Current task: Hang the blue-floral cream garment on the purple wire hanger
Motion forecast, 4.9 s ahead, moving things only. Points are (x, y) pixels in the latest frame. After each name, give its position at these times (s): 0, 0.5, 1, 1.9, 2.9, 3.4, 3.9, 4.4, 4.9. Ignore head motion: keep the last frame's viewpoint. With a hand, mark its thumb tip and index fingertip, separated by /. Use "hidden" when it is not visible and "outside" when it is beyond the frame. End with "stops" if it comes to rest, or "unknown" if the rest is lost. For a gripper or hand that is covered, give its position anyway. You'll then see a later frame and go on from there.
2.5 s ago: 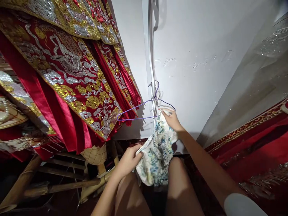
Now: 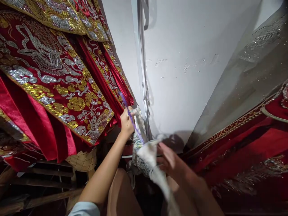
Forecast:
blue-floral cream garment: (147, 154) (133, 147) (138, 146) (144, 134) (142, 132) (144, 132) (139, 136) (144, 138) (147, 132)
purple wire hanger: (132, 119) (135, 115) (140, 108) stops
right hand: (177, 180)/(158, 146) (168, 169)/(163, 159) (151, 164)/(153, 173) (145, 167)/(146, 176) (149, 144)/(150, 150) (151, 150)/(150, 158) (148, 108)/(146, 115) (147, 118)/(146, 125) (153, 147)/(153, 156)

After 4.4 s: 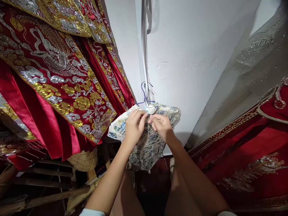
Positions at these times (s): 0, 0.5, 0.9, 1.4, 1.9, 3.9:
blue-floral cream garment: (146, 137) (149, 131) (153, 141) (154, 173) (146, 150) (153, 137)
left hand: (148, 115)/(150, 116) (113, 133)/(116, 136) (131, 135)/(133, 136) (148, 150)/(149, 143) (122, 152)/(117, 164) (126, 111)/(122, 113)
right hand: (149, 117)/(148, 124) (154, 146)/(155, 155) (164, 150)/(166, 160) (150, 156)/(147, 157) (156, 118)/(155, 115) unknown

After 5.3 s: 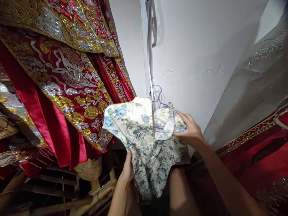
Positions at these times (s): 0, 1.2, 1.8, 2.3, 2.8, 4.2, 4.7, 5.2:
blue-floral cream garment: (146, 143) (147, 145) (159, 139) (148, 136) (153, 139) (158, 171) (164, 180) (151, 163)
left hand: (134, 149)/(139, 145) (145, 163)/(138, 160) (158, 170)/(159, 176) (158, 154)/(160, 147) (157, 124)/(159, 126) (180, 162)/(175, 167) (162, 176)/(163, 172) (133, 164)/(136, 166)
right hand: (174, 131)/(175, 111) (163, 166)/(166, 177) (159, 150)/(161, 157) (164, 122)/(164, 127) (159, 127)/(162, 136) (172, 153)/(166, 157) (165, 166)/(166, 168) (161, 133)/(156, 131)

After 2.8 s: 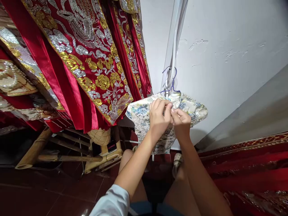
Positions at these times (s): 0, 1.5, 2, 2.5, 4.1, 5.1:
blue-floral cream garment: (163, 120) (163, 150) (167, 159) (156, 143) hidden (135, 146)
left hand: (171, 106)/(172, 108) (189, 147)/(182, 150) (165, 155)/(166, 153) (139, 140)/(140, 142) unknown
right hand: (173, 109)/(173, 119) (179, 137)/(172, 141) (170, 148)/(171, 150) (170, 117)/(165, 114) unknown

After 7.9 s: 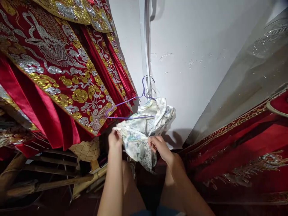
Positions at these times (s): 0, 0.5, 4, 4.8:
blue-floral cream garment: (144, 132) (161, 156) (145, 129) (140, 131)
purple wire hanger: (140, 107) (140, 107) (157, 94) (145, 105)
left hand: (116, 122)/(117, 127) (171, 146)/(172, 148) (122, 123)/(131, 122) (138, 148)/(130, 142)
right hand: (150, 140)/(150, 148) (165, 133)/(158, 144) (173, 118)/(179, 102) (150, 145)/(152, 154)

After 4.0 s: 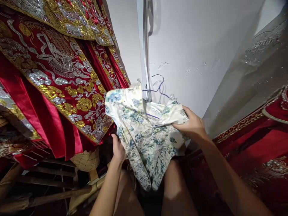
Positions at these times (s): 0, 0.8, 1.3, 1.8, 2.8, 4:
blue-floral cream garment: (146, 135) (141, 137) (155, 134) (152, 138) (150, 139) (142, 150)
purple wire hanger: (158, 101) (147, 112) stops
left hand: (123, 129)/(132, 128) (140, 155)/(131, 149) (152, 154)/(156, 155) (149, 120)/(150, 114) unknown
right hand: (174, 124)/(179, 107) (152, 152)/(154, 161) (153, 129)/(155, 134) (151, 114)/(153, 120) (152, 144)/(154, 152) (159, 123)/(155, 121)

